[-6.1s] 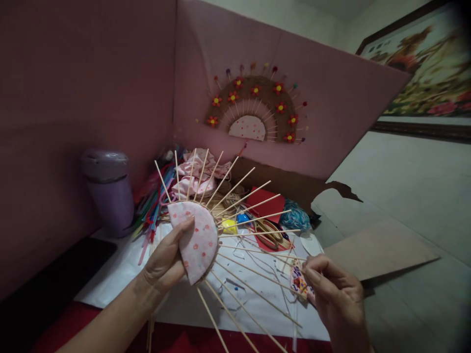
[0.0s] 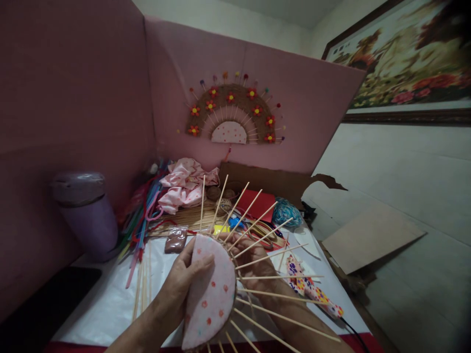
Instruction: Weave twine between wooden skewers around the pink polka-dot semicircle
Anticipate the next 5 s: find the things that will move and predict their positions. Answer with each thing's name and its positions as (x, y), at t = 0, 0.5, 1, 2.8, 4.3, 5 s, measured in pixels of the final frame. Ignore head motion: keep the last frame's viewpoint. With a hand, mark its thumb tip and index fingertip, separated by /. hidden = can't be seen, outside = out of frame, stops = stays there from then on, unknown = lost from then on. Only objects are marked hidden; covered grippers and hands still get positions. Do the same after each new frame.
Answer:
pink polka-dot semicircle with wooden skewers: (210, 290) (209, 290) (209, 291) (201, 284) (191, 270) (191, 270)
jute twine strand: hidden hidden (232, 258) (225, 257) (215, 273) (214, 273)
left hand: (216, 254)/(213, 246) (212, 257)/(211, 246) (212, 260)/(210, 250) (201, 255)/(202, 250) (184, 236)/(188, 235) (185, 235)/(189, 233)

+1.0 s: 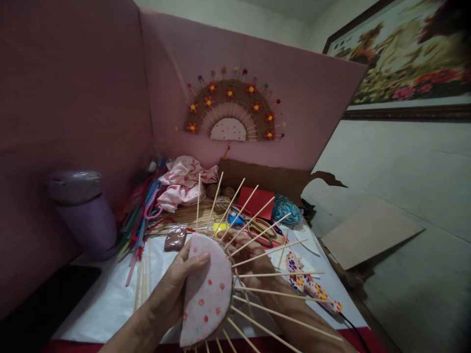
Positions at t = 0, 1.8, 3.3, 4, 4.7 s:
pink polka-dot semicircle with wooden skewers: (208, 288) (200, 281) (190, 268) stops
jute twine strand: (231, 255) (223, 255) (214, 270) stops
left hand: (210, 257)/(209, 247) (200, 253)/(201, 248) (183, 234)/(187, 232) stops
right hand: (231, 233)/(221, 234) (231, 239)/(221, 244) (217, 288)/(216, 293) (217, 288)/(212, 289) (218, 283)/(211, 272)

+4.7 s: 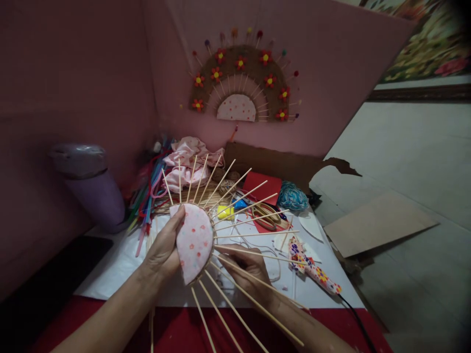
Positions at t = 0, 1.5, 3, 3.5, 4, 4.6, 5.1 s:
pink polka-dot semicircle with wooden skewers: (194, 241) (197, 238) (198, 239) (198, 238) (195, 236) (189, 231) (192, 234)
jute twine strand: (216, 247) (225, 240) (239, 229) (239, 228) (238, 235) (248, 228) (250, 228)
left hand: (188, 211)/(192, 211) (201, 226)/(203, 220) (203, 227)/(205, 218) (202, 226)/(204, 217) (199, 224)/(201, 216) (194, 219)/(195, 212) (196, 223)/(199, 216)
right hand: (220, 258)/(213, 248) (232, 249)/(227, 247) (253, 225)/(254, 230) (252, 227)/(255, 233) (256, 244)/(258, 247) (286, 221)/(283, 219) (295, 209)/(290, 207)

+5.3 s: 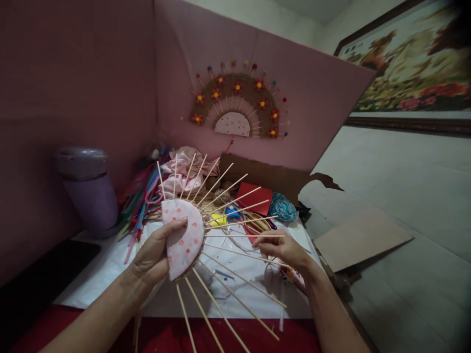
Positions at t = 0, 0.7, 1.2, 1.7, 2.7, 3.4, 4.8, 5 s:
jute twine strand: (235, 238) (214, 242) (228, 241) (230, 242) (242, 232) (242, 236) (211, 267) (210, 269)
left hand: (188, 225)/(190, 218) (192, 230)/(198, 222) (192, 228)/(196, 221) (192, 229)/(196, 222) (194, 229)/(196, 223) (196, 231)/(198, 224) stops
right hand: (258, 246)/(255, 247) (221, 261)/(211, 244) (241, 242)/(241, 250) (246, 249)/(241, 255) (276, 226)/(276, 231) (274, 223)/(274, 227) outside outside

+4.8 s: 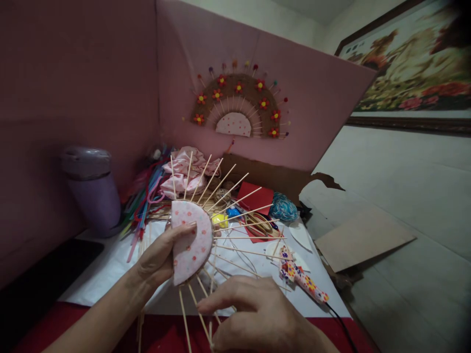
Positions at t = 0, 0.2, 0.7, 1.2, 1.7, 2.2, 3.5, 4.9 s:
jute twine strand: (214, 265) (213, 267) (215, 268) (214, 269) (212, 269) (247, 243) (248, 248) (217, 270)
right hand: outside/(217, 352) outside outside outside outside (297, 246)/(297, 257) (299, 261)/(301, 273) (220, 334)/(214, 337)

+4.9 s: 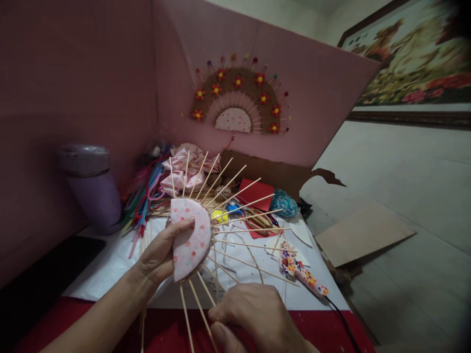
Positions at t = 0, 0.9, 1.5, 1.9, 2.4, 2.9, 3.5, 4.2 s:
jute twine strand: (216, 265) (221, 263) (223, 262) (224, 262) (213, 263) (216, 264) (222, 264) (231, 261)
right hand: (219, 326)/(214, 329) (236, 304)/(233, 308) (237, 304)/(236, 311) (239, 303)/(239, 311) (202, 331)/(202, 335) (217, 319)/(216, 328) (230, 316)/(226, 323) (257, 313)/(252, 322)

